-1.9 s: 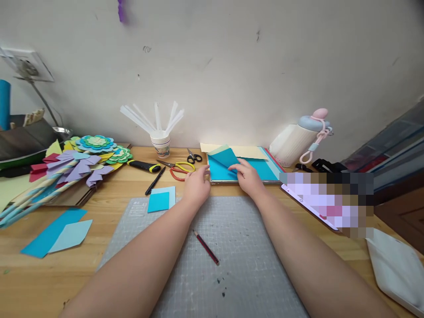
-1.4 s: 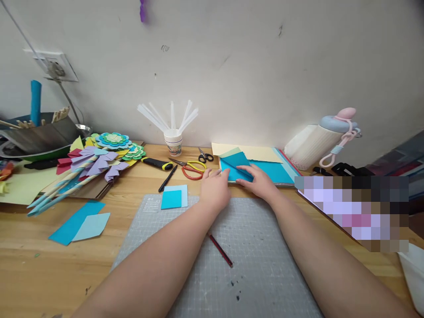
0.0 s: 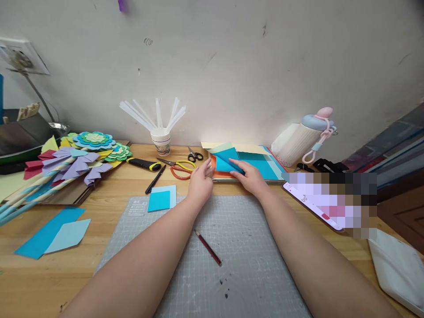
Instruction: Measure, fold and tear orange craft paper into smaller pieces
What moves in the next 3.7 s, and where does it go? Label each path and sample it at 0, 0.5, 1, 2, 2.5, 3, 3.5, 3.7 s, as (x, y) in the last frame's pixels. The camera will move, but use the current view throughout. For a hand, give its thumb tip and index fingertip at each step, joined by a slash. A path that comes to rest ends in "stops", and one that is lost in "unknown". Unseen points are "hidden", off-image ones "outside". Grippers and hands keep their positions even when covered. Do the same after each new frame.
orange paper sheet: (219, 172) (224, 170) (227, 169) stops
left hand: (218, 173)/(214, 165) (222, 178)/(219, 171) (221, 175)/(219, 167) (220, 169)/(215, 161) (225, 171)/(221, 165) (226, 168)/(222, 165) (223, 156)/(219, 158) (224, 153)/(220, 155)
right hand: (231, 171)/(228, 159) (235, 167)/(230, 166) (241, 172)/(230, 161) (237, 169)/(232, 170) (235, 171)/(232, 172) (235, 170)/(232, 172) (241, 170)/(230, 165) (245, 169)/(232, 160)

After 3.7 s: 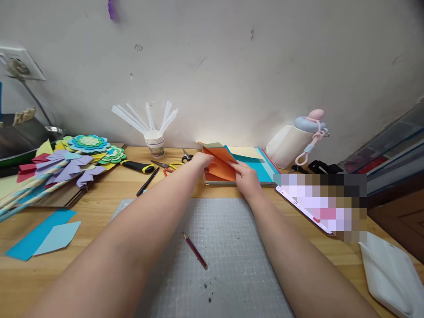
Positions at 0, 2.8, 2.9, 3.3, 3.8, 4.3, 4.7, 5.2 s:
orange paper sheet: (221, 170) hidden hidden (77, 192) stops
right hand: (237, 172)/(224, 163) (221, 179)/(221, 171) (224, 175)/(221, 172) (227, 175)/(222, 172) (225, 173)/(222, 175) (236, 171)/(226, 166) (236, 170)/(229, 163) (234, 170)/(230, 162)

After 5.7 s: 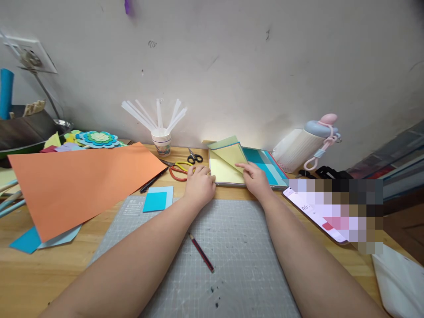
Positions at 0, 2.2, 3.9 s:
pale yellow paper sheet: (224, 172) (225, 173) (166, 293)
stack of colored paper: (245, 165) (247, 166) (238, 184)
left hand: (217, 182)/(215, 174) (223, 154)/(219, 156) outside/(67, 300)
right hand: (244, 172)/(234, 167) (244, 179)/(229, 173) (234, 247)/(229, 231)

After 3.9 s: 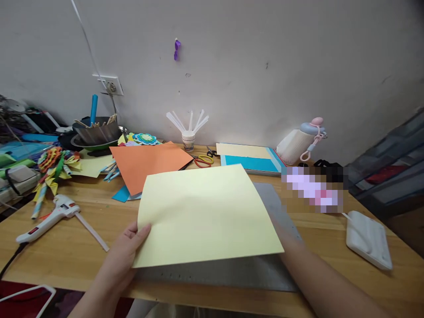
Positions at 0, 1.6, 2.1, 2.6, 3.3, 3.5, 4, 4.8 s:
orange paper sheet: (147, 162) (148, 165) (149, 164) (137, 161) (218, 239) (224, 243) (204, 241) (211, 234)
orange paper sheet: (147, 161) (148, 164) (148, 163) (136, 160) (218, 234) (224, 239) (285, 188) (244, 165)
pale yellow paper sheet: (207, 216) (250, 201) (246, 161) (241, 149) stops
dark red pencil: hidden (302, 200) (287, 189) (275, 180) (292, 228) (289, 227) hidden hidden
left hand: (157, 228)/(156, 217) (135, 177)/(129, 174) (140, 173)/(138, 174) (125, 177)/(125, 174) (172, 245)/(173, 243) (173, 242)/(166, 250) (159, 240)/(154, 231) (163, 245)/(164, 245)
right hand: (245, 199)/(241, 193) (286, 197)/(303, 201) (272, 151)/(272, 151) (262, 177)/(261, 171) (276, 231)/(289, 231) (274, 227)/(288, 231) (325, 184)/(340, 190) (261, 157)/(262, 154)

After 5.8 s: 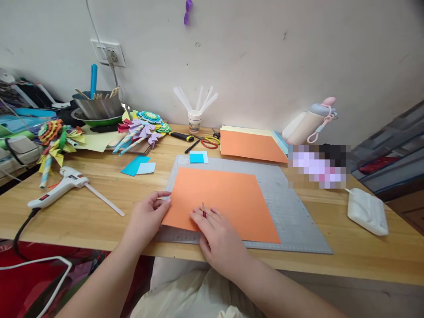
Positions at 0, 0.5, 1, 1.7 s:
dark red pencil: (204, 213) (207, 217) (205, 215) (252, 182)
left hand: (173, 198)/(170, 197) (161, 238)/(159, 213) (163, 237)/(160, 212) (168, 238)/(175, 224)
right hand: (204, 232)/(190, 216) (213, 233)/(195, 221) (213, 231)/(194, 219) (241, 195)/(238, 190)

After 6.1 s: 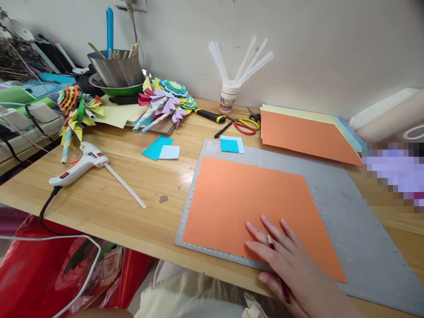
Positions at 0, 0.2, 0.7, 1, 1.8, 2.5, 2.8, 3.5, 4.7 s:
dark red pencil: (278, 265) (278, 266) (280, 264) (279, 261) (280, 258) (280, 258) (281, 256) hidden (339, 204)

